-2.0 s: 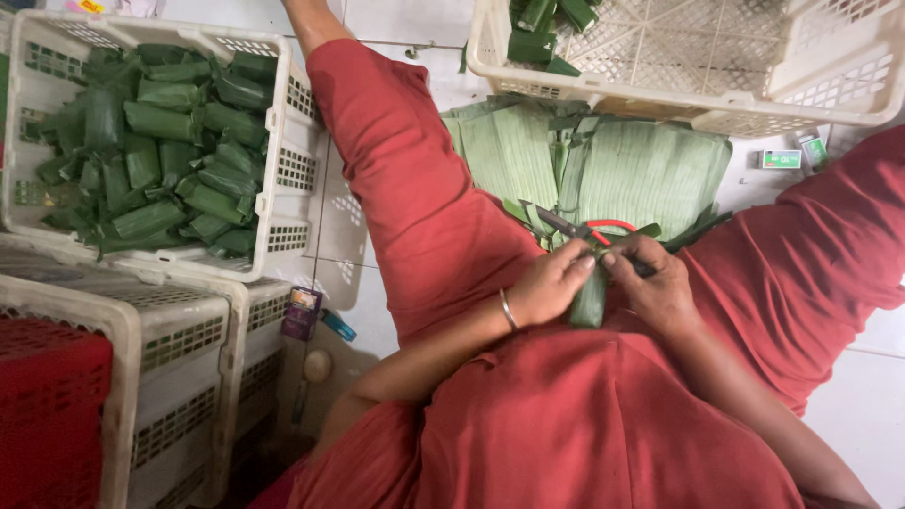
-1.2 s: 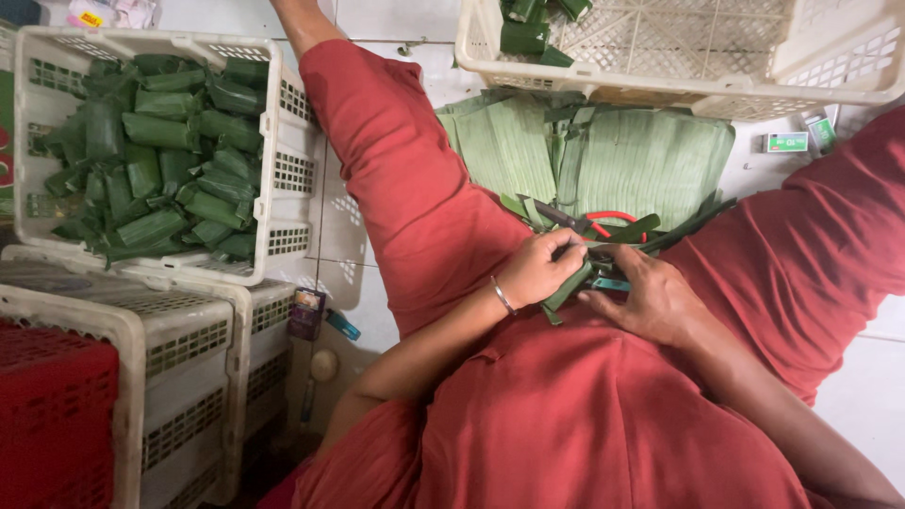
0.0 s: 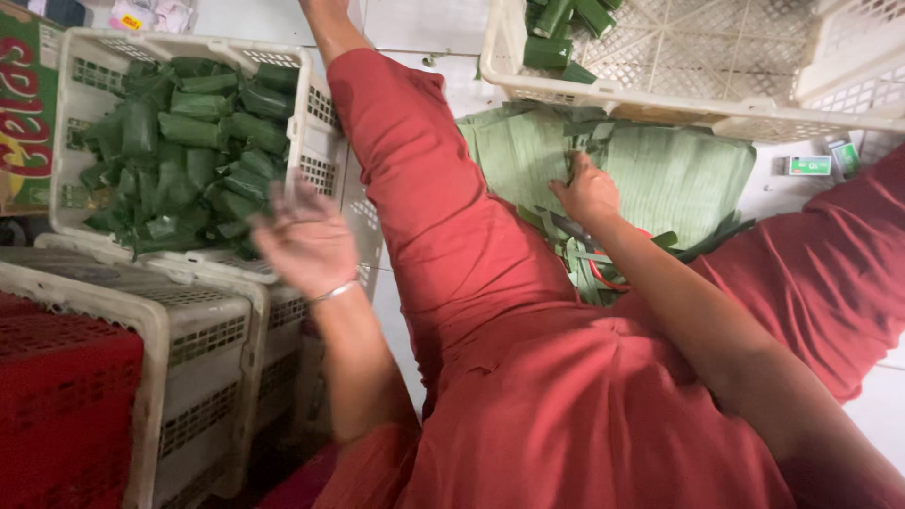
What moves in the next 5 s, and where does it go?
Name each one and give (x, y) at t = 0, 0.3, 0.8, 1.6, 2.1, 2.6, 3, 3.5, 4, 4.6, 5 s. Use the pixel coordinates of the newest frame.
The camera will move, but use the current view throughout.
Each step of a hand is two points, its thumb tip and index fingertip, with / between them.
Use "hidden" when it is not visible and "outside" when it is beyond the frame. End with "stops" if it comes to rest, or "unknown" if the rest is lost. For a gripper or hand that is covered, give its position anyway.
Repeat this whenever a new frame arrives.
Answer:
small teal stapler: (636, 243) (646, 223) (662, 189) (624, 246) (616, 224) (688, 180) (762, 134) hidden hidden hidden hidden
wide cream plastic crate: (700, 45) (700, 45) (700, 45) (700, 45) (700, 45) (705, 28) (718, 19) stops
banana leaf sheet: (520, 163) (528, 159) (588, 172) (553, 193) (575, 206) (570, 218) (582, 226) (587, 233) stops
small green leaf roll: hidden hidden hidden hidden hidden hidden hidden hidden (603, 35) (591, 204) (589, 217)
left hand: (251, 217)/(276, 188) (444, 188)/(450, 174) (541, 166)/(536, 172) (507, 166)/(555, 162) (565, 192)/(557, 186) (567, 197)/(560, 210) (586, 204)/(584, 215) (591, 221)/(587, 232) (594, 221)/(589, 218) (570, 190)/(595, 195) (585, 208)/(590, 196)
right hand: (551, 181)/(572, 160) (569, 170)/(575, 160) (634, 185)/(643, 179) (599, 211)/(601, 208) (595, 224)/(600, 199) (628, 132)/(630, 87) (667, 117)/(664, 117) (617, 29)/(612, 24) (596, 56)/(608, 23) (613, 221)/(612, 199) (623, 258)/(610, 221)

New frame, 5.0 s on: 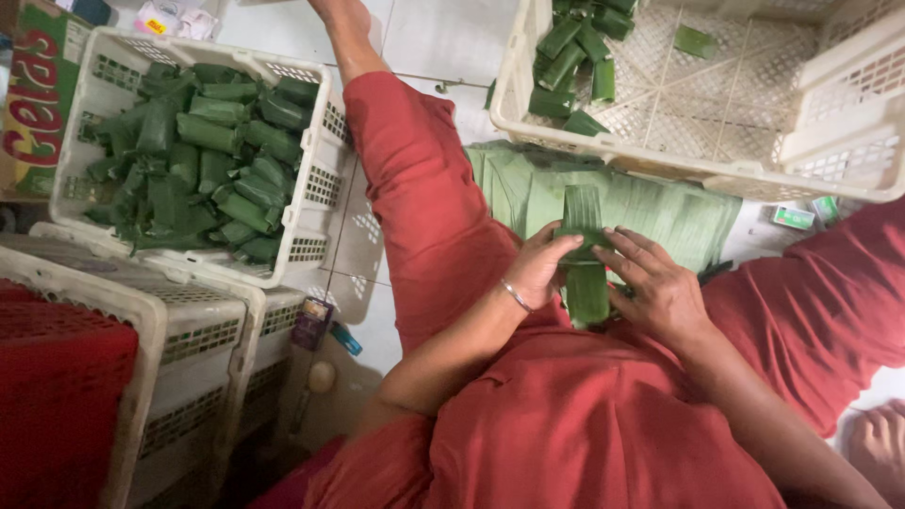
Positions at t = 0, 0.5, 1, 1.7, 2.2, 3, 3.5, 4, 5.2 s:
small teal stapler: hidden hidden hidden (704, 274) (692, 253) (692, 280) (692, 280) (687, 290) (658, 297)
banana leaf sheet: (584, 262) (589, 248) (588, 257) (665, 247) (661, 246) (658, 246) (657, 249) (656, 247) hidden
large banana leaf sheet: (667, 219) (667, 219) (667, 219) (667, 219) (667, 219) (643, 203) (641, 199) (639, 196) (632, 226)
left hand: (578, 238)/(583, 226) (581, 256)/(590, 249) (591, 253)/(596, 256) (613, 238)/(610, 224) (604, 231)/(591, 230) (601, 237)/(587, 226) (607, 239)/(596, 233) (613, 238)/(614, 232) (623, 263)/(624, 245)
right hand: (612, 287)/(601, 251) (603, 276)/(614, 249) (605, 272)/(607, 244) (672, 250)/(680, 234) (666, 249)/(677, 237) (665, 246)/(674, 236) (663, 249)/(674, 235) (669, 251)/(680, 242) (642, 262)/(636, 249)

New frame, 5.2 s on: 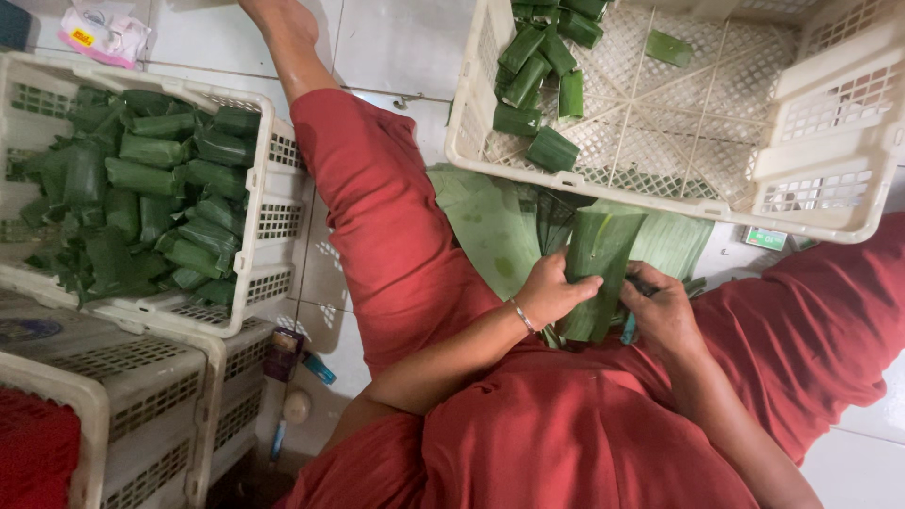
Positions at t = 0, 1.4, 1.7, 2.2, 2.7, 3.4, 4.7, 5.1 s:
small teal stapler: (632, 314) (617, 315) (612, 326) (630, 309) (623, 327) (599, 326) (637, 313) (630, 328)
large banana leaf sheet: (598, 271) (581, 312) (574, 330) (580, 332) (577, 331) (546, 334) (573, 254) (579, 296)
left hand: (598, 281)/(598, 261) (581, 259)/(577, 252) (571, 283)/(576, 276) (594, 301)/(586, 275) (592, 278)/(591, 278) (573, 301)/(570, 297) (547, 270)/(557, 222) (582, 323)/(569, 274)
right hand: (616, 279)/(611, 264) (599, 266)/(596, 259) (599, 281)/(594, 274) (609, 294)/(608, 284) (606, 282)/(605, 282) (580, 338)/(591, 286) (618, 293)/(627, 261) (603, 320)/(613, 296)

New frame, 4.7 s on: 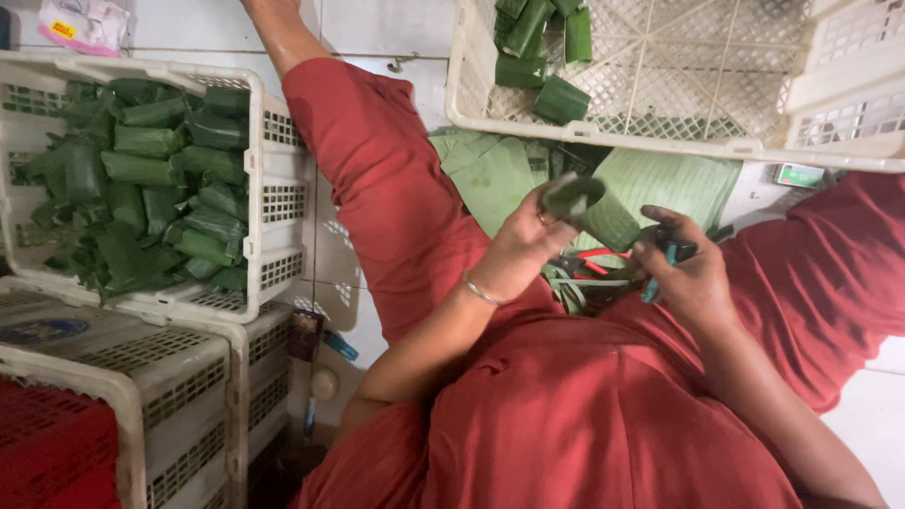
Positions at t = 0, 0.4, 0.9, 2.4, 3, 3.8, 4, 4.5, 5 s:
small teal stapler: (660, 269) (654, 285) (651, 272) (640, 303) (641, 287) (609, 290) (604, 289) (632, 235) hidden
large banana leaf sheet: (591, 212) (599, 259) (593, 290) (594, 308) (590, 273) (581, 283) (583, 282) (549, 264) (320, 206)
left hand: (564, 231)/(571, 179) (603, 283)/(587, 234) (594, 264)/(596, 250) (600, 298)/(592, 286) (587, 228)/(601, 241) (600, 271)/(591, 260) (600, 279)/(588, 264) (546, 231)/(568, 239) (296, 201)/(319, 172)
right hand: (640, 249)/(648, 215) (625, 279)/(635, 253) (620, 273)/(622, 260) (617, 298)/(620, 284) (629, 256)/(627, 246) (595, 300)/(607, 255) (599, 305)/(615, 274) (621, 246)/(620, 210) (543, 200)/(562, 181)

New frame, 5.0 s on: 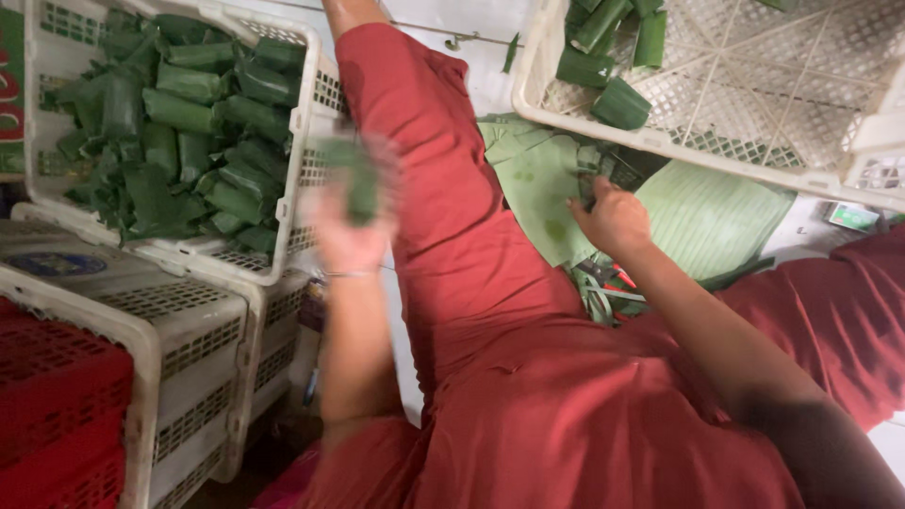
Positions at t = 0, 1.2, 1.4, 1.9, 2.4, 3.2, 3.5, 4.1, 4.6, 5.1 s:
small teal stapler: hidden (685, 248) (634, 266) hidden hidden (701, 288) (661, 293) (678, 287) (668, 285) (659, 283)
spotted banana leaf sheet: (542, 195) (647, 223) (605, 234) (616, 227) (603, 241) (606, 235) (617, 239) (643, 245) (629, 248) (622, 256)
small green leaf roll: (649, 40) (649, 40) (649, 40) (649, 40) (667, 41) (678, 256) (626, 267) hidden hidden hidden
left hand: (331, 170)/(357, 143) (630, 213)/(635, 191) (643, 237)/(627, 208) (631, 245)/(634, 234) (617, 232)/(626, 214) (611, 223)/(618, 212) (618, 228)/(624, 226) (619, 231)/(634, 235) (606, 243)/(612, 239) (614, 258)/(623, 255)
right hand: (572, 204)/(594, 188) (657, 240)/(672, 222) (613, 269)/(626, 235) (648, 61)/(679, 44) (665, 70)/(694, 46) (671, 269)/(706, 258) (639, 278)/(651, 267) (651, 266)/(659, 263) (631, 295)/(640, 266) (634, 272)/(641, 257)

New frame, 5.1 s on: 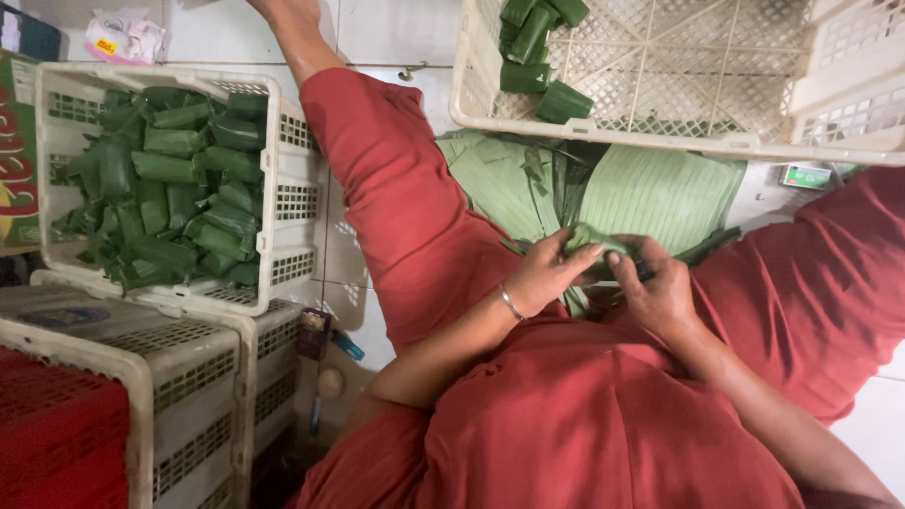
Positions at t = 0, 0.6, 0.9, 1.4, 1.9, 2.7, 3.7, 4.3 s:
small teal stapler: (641, 266) (667, 254) (703, 262) (698, 261) (700, 260) (697, 263) (646, 253) (642, 264)
spotted banana leaf sheet: (597, 243) (623, 254) (674, 210) (670, 210) (679, 207) (674, 211) hidden hidden
large banana leaf sheet: (660, 195) (660, 195) (660, 195) (660, 195) (643, 210) (637, 208) (636, 254) (620, 245)
left hand: (590, 247)/(601, 244) (592, 200)/(586, 220) (587, 187)/(575, 171) (587, 179)/(583, 172) (608, 217)/(603, 195) (598, 200)/(599, 194) (597, 243)/(602, 218) (602, 249)/(599, 226)
right hand: (614, 259)/(619, 243) (636, 264)/(636, 242) (686, 224)/(701, 198) (679, 225)/(704, 188) (688, 223)/(714, 188) (686, 229)/(708, 192) (618, 250)/(621, 236) (622, 260)/(620, 233)

